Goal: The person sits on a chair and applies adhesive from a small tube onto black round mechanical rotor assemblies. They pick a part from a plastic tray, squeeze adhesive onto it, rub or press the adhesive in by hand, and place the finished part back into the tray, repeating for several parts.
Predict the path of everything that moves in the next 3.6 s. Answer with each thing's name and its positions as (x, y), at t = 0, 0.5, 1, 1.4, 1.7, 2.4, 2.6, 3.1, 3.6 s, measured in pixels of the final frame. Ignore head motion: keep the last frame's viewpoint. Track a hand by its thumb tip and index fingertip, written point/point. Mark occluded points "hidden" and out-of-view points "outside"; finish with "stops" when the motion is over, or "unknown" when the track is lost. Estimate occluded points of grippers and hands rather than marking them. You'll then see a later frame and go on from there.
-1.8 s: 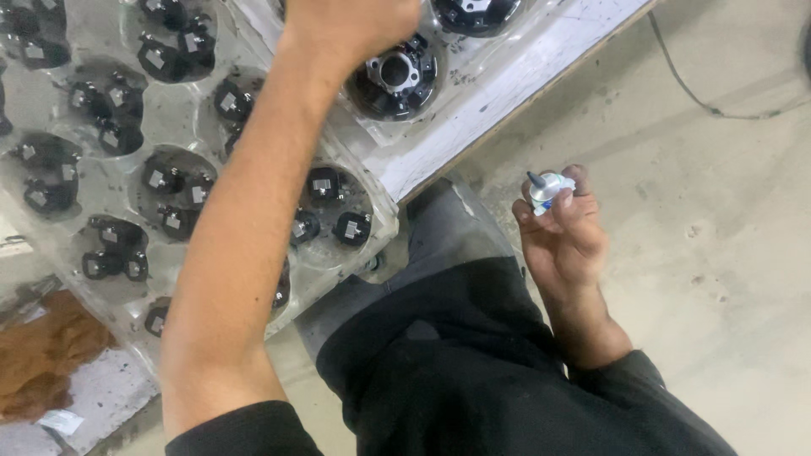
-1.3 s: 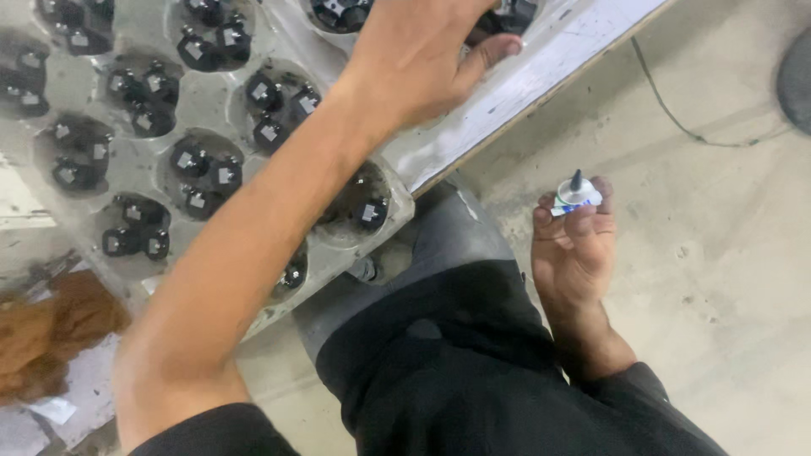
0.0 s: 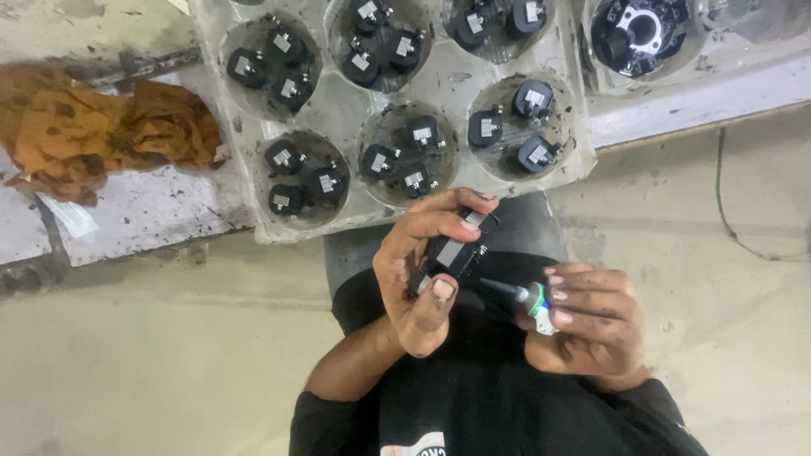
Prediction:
black round rotor assembly: (456, 251) (465, 236) (466, 239) (465, 240) (469, 247) (470, 247) (461, 242) (471, 242) (469, 244)
left hand: (448, 283)/(468, 232) (453, 258)/(471, 218) (454, 261)/(475, 217) (456, 262)/(476, 219) (467, 268)/(483, 226) (439, 255)/(466, 218) (400, 229)/(446, 201) (419, 224)/(467, 190) (418, 224)/(469, 193)
right hand: (519, 316)/(560, 316) (527, 300)/(572, 305) (522, 307)/(561, 317) (525, 306)/(545, 314) (524, 307)/(538, 310) (525, 303)/(546, 314) (523, 305)/(552, 312) (529, 298)/(559, 309) (527, 306)/(559, 312)

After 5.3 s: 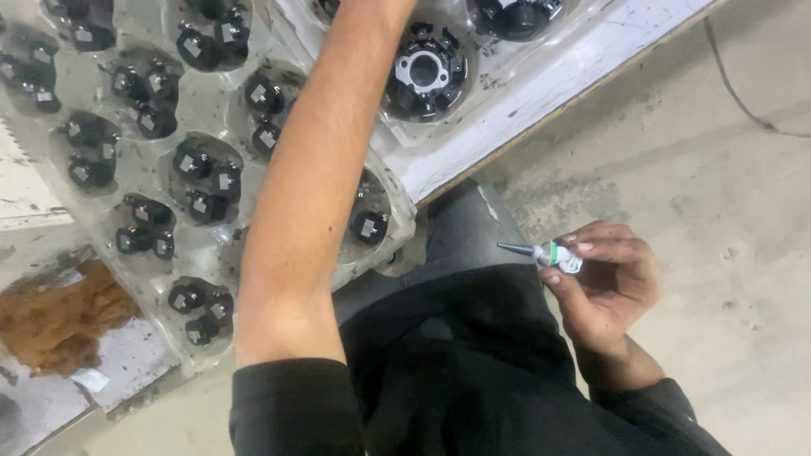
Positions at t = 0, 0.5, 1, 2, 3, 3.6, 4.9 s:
small adhesive tube: (551, 255) (548, 242) (478, 280) (450, 278) (463, 295) (427, 352) (414, 353)
black round rotor assembly: hidden outside (325, 327) (335, 344) (336, 346) (288, 372) (310, 342)
right hand: (549, 266)/(581, 250) (550, 258)/(574, 238) (485, 300)/(500, 268) (465, 281)/(457, 255) (484, 304)/(472, 278) (444, 368)/(444, 361) (416, 351)/(422, 367)

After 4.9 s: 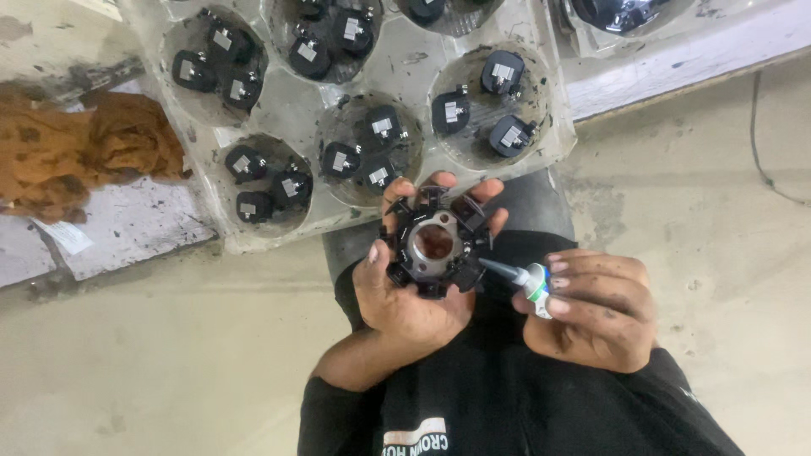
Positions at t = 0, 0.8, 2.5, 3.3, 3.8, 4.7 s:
small adhesive tube: (532, 282) (516, 285) (766, 253) (550, 252) (515, 292) (485, 291)
black round rotor assembly: hidden hidden hidden (498, 224) (374, 250) (403, 262)
left hand: (373, 247)/(406, 193) (375, 235)/(422, 190) unknown
right hand: (522, 283)/(556, 295) (511, 293)/(539, 300) (765, 264)/(787, 259) (565, 276)/(576, 233) (513, 298)/(540, 300) (496, 300)/(495, 301)

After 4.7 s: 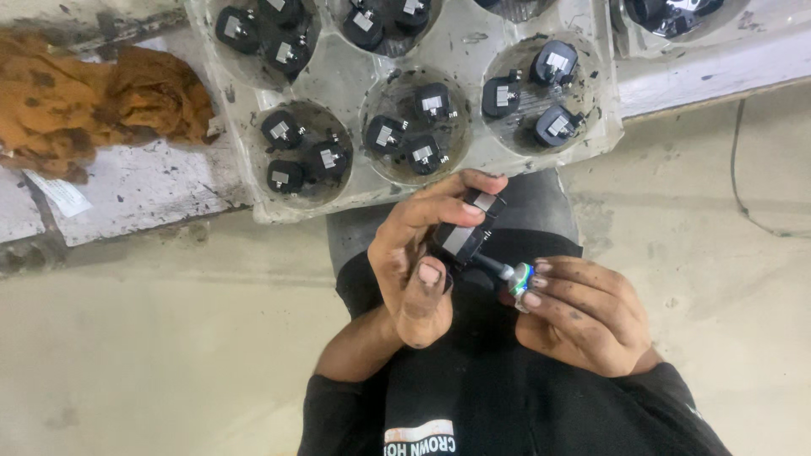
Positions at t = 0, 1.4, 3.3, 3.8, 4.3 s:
small adhesive tube: (520, 280) (546, 277) (796, 255) (749, 209) (642, 261)
black round rotor assembly: hidden hidden hidden (737, 161) (569, 207)
left hand: (431, 266)/(469, 215) (408, 215)/(457, 170) unknown
right hand: (527, 290)/(533, 288) (542, 282)/(564, 290) (789, 262)/outside (775, 232)/(764, 215) (654, 285)/(660, 258)

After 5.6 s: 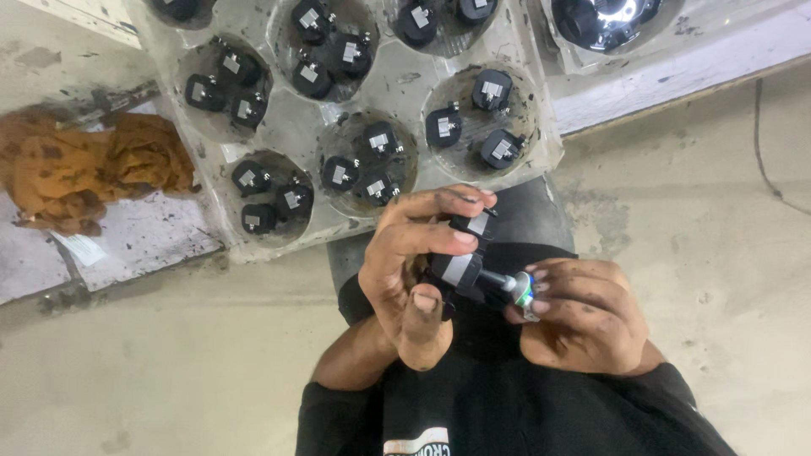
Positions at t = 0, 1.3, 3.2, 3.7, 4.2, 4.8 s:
small adhesive tube: (521, 289) (534, 291) (672, 220) (676, 209) (639, 229) (505, 280)
black round rotor assembly: (459, 255) (439, 236) hidden hidden hidden hidden
black round rotor assembly: hidden hidden hidden hidden outside (411, 233)
left hand: (421, 296)/(464, 232) (376, 226)/(419, 180) unknown
right hand: (511, 307)/(541, 300) (510, 296)/(549, 302) (668, 229)/(703, 227) (674, 224)/(704, 204) (644, 249)/(658, 224) (500, 286)/(528, 290)

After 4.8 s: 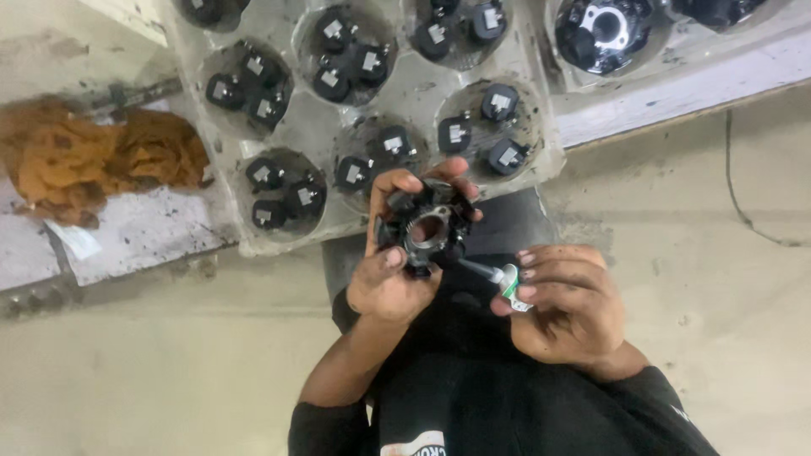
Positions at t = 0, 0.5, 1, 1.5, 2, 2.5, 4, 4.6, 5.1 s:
small adhesive tube: (508, 282) (492, 295) (494, 293) (497, 292) (505, 289) (504, 296) (650, 191) (512, 214) (530, 250)
black round rotor assembly: (426, 229) (410, 267) (414, 255) (412, 246) (427, 249) (425, 248) hidden hidden hidden
left hand: (397, 257)/(417, 189) (415, 295)/(431, 245) (418, 280)/(434, 233) (400, 270)/(417, 226) (377, 246)/(412, 195) (375, 243)/(415, 197) outside (496, 215)/(498, 197) (518, 258)/(516, 234)
right hand: (502, 289)/(531, 290) (488, 301)/(508, 303) (499, 293)/(509, 303) (499, 291)/(511, 303) (494, 285)/(521, 299) (499, 293)/(520, 303) (664, 205)/(668, 192) (536, 216)/(546, 182) (522, 254)/(533, 244)

